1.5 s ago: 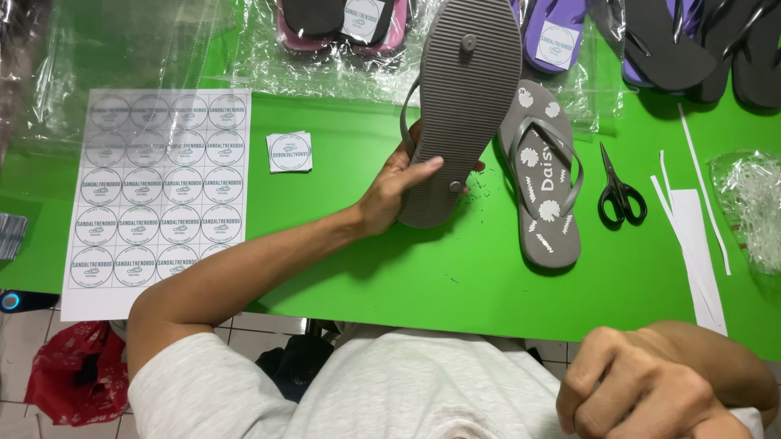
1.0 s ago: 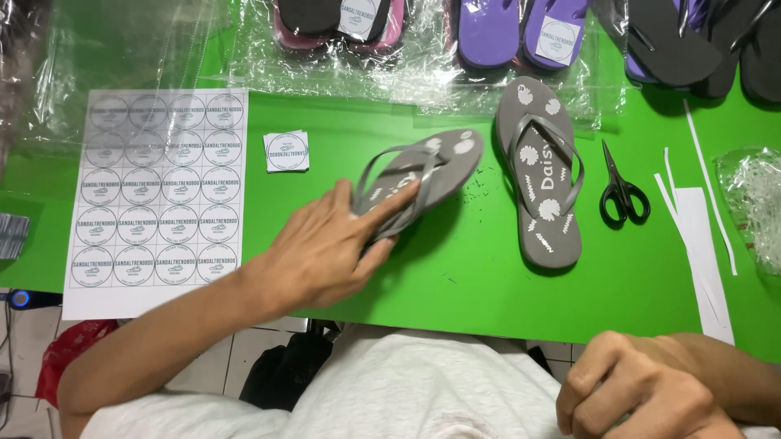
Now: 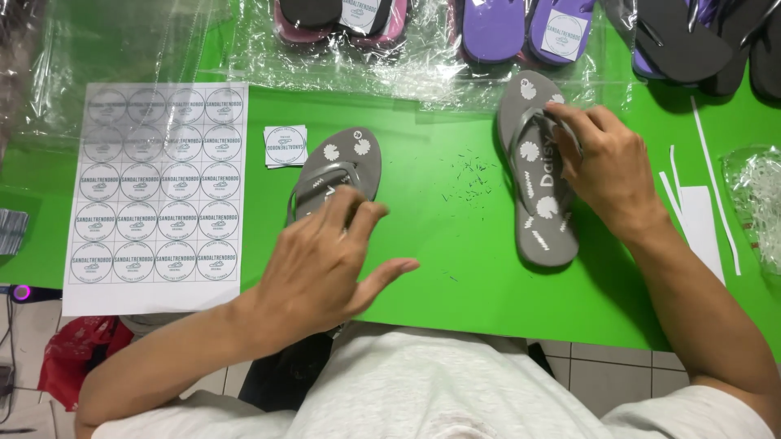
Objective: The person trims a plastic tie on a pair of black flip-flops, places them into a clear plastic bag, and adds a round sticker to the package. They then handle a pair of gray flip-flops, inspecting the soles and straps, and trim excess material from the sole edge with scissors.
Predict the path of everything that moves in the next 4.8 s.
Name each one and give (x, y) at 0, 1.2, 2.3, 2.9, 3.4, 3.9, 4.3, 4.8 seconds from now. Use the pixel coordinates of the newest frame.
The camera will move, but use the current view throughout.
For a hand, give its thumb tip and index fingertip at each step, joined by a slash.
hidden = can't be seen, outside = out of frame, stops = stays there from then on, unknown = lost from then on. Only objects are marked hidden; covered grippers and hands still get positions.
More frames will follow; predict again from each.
gray Daisy flip-flop: (538, 168) (471, 104) (492, 133) (495, 130) (494, 129) (500, 129) (520, 126) (513, 142)
left hand: (411, 262)/(375, 213) (429, 107)/(434, 95) (477, 131)/(485, 131) (489, 168)/(483, 122) (480, 141)/(469, 119) (484, 145)/(459, 102) (507, 201)/(523, 170) (517, 198)/(504, 122)
right hand: (558, 139)/(556, 105) (441, 250)/(423, 239) (519, 190)/(491, 143) (543, 146)/(527, 92) (468, 181)/(550, 86) (505, 149)/(535, 92) (531, 133)/(558, 86) (533, 150)/(555, 107)

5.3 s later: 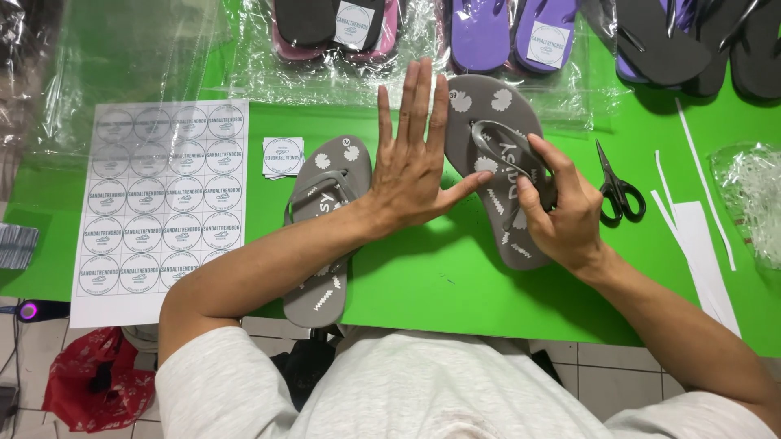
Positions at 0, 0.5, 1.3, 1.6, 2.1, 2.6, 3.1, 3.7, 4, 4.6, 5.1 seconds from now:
gray Daisy flip-flop: (505, 171) (498, 173) (515, 143) (471, 145) (468, 134) (465, 122) (466, 127) (483, 183) (485, 189) (498, 171) (497, 175)
left hand: (497, 180)/(445, 83) (492, 168)/(427, 65) (486, 172)/(443, 82) (458, 135)/(450, 89) (446, 123)/(446, 92) (438, 116)/(446, 97) (459, 136)/(458, 104) (475, 173)/(492, 148) (479, 194)/(503, 156) (468, 151)/(498, 127) (470, 157)/(503, 123)
right hand: (525, 175)/(541, 138) (516, 181)/(528, 143) (549, 162)/(561, 119) (500, 181)/(501, 154) (448, 252)/(444, 188) (460, 240)/(470, 206) (449, 240)/(443, 238) (537, 208)/(539, 117) (542, 143)/(553, 138) (588, 151)/(596, 88) (552, 144)/(589, 110)

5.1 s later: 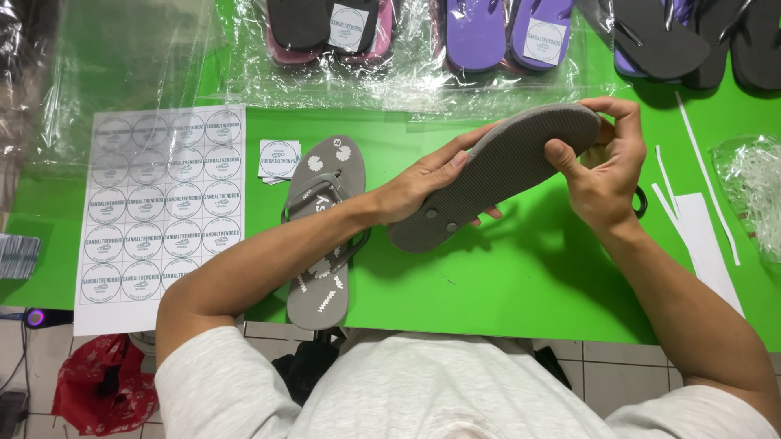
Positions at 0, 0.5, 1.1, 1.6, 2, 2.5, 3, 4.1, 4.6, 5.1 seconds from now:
gray Daisy flip-flop: (493, 174) (482, 157) (485, 172) (479, 174) (469, 149) (467, 126) (481, 132) (427, 104) (431, 99) (438, 99)
small black scissors: (619, 187) (619, 187) (619, 187) (619, 187) (619, 187) (619, 187) (619, 187) (619, 187) (612, 182) (591, 155)
left hand: (465, 158)/(498, 122) (453, 136)/(480, 103) (466, 147)/(501, 124) (460, 150)/(491, 129) (439, 126)/(470, 110) (424, 118)/(454, 97) (444, 124)/(459, 111) (471, 171)/(463, 132) (467, 166)/(452, 121) (468, 164)/(397, 81)
right hand: (549, 142)/(585, 106) (476, 193)/(504, 123) (510, 162)/(541, 96) (437, 249)/(447, 160) (437, 267)/(407, 223) (432, 253)/(411, 226) (500, 220)/(505, 183) (493, 198)/(514, 186) (616, 217)/(633, 188) (593, 182)/(598, 133)

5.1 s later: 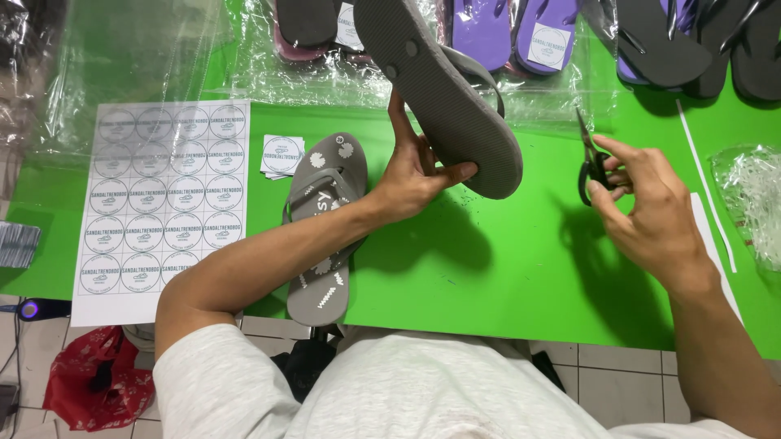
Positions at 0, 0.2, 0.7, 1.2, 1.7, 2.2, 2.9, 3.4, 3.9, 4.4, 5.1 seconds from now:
gray Daisy flip-flop: (442, 100) (448, 96) (465, 96) (435, 95) (433, 95) (431, 93) (428, 89) (419, 85) (421, 92) (421, 95) (430, 98)
small black scissors: (592, 160) (554, 153) (548, 170) (532, 177) (525, 188) (525, 180) (529, 186) stops
left hand: (470, 165)/(402, 81) (474, 163)/(395, 74) (479, 171)/(485, 139) (479, 172)/(480, 140) (478, 171)/(478, 137) (478, 167)/(476, 126) (475, 163)/(471, 105) (467, 159)/(464, 112) (471, 169)/(472, 152) (469, 171)/(471, 156) (471, 179)/(474, 165)
right hand: (593, 187)/(599, 138) (559, 179)/(570, 131) (524, 188)/(545, 148) (517, 191)/(546, 147) (520, 201)/(528, 163) (516, 197)/(527, 157) (525, 201)/(528, 164) (524, 201)/(535, 165) (530, 201)/(528, 176) stops

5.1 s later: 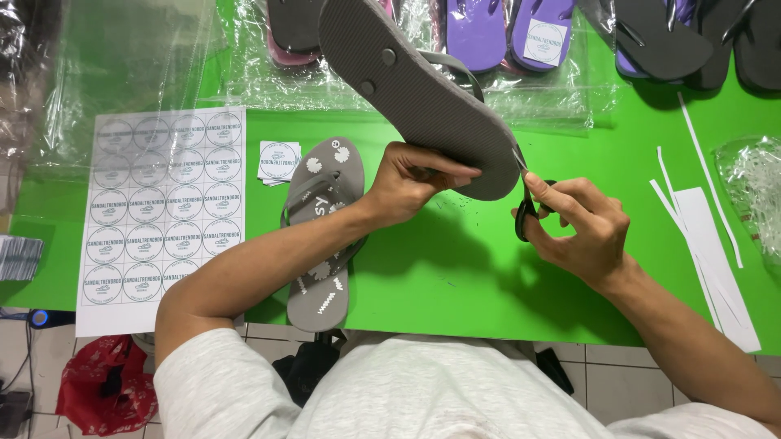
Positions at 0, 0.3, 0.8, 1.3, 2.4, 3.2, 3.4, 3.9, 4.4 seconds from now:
gray Daisy flip-flop: (423, 101) (424, 103) (428, 106) (436, 109) (452, 124) (460, 132) stops
left hand: (468, 182)/(470, 168) (466, 184)/(470, 172) (469, 185)/(473, 178) (467, 190)/(479, 189) (465, 200)/(481, 211) (459, 200)/(481, 217) (458, 200)/(480, 217) (471, 204)/(479, 215) (475, 206)/(485, 214)
right hand: (531, 201)/(525, 174) (536, 201)/(526, 175) (538, 201)/(529, 175) (533, 206)/(536, 187) (544, 209)/(540, 191) (539, 212)/(536, 193) (536, 213)/(533, 193) (536, 213)/(525, 188) (526, 200)/(544, 168)

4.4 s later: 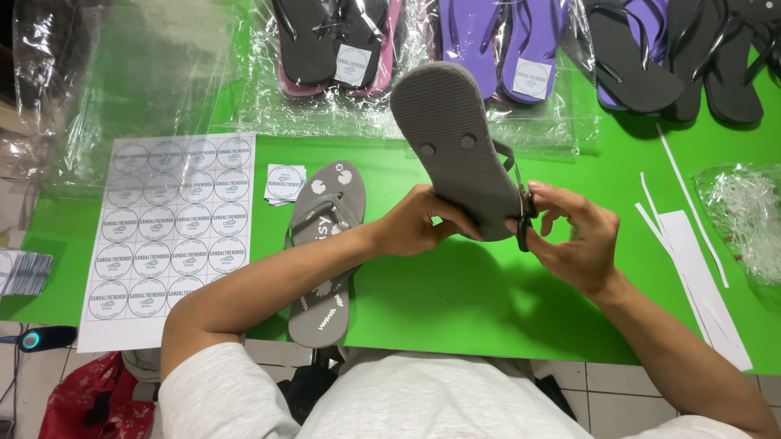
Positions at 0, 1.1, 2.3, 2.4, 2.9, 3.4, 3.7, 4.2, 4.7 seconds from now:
gray Daisy flip-flop: (458, 157) (469, 174) (466, 199) (469, 204) (469, 204) (470, 199) (469, 192) stops
small black scissors: (524, 206) (537, 210) (520, 224) (518, 227) (514, 229) (502, 230) (495, 230) (494, 228) (486, 233)
left hand: (472, 225)/(481, 231) (483, 206)/(404, 101) (480, 216)/(450, 132) (483, 221)/(455, 136) (483, 220)/(456, 137) (478, 210)/(445, 129) (475, 206)/(440, 131) (475, 201)/(429, 124) (475, 198)/(430, 134)
right hand: (519, 219)/(535, 189) (545, 216)/(542, 197) (529, 232)/(517, 225) (523, 232)/(514, 228) (519, 228)/(507, 228) (509, 240)/(497, 229) (506, 241)/(492, 231) (502, 239)/(488, 226) (495, 245)/(483, 230)

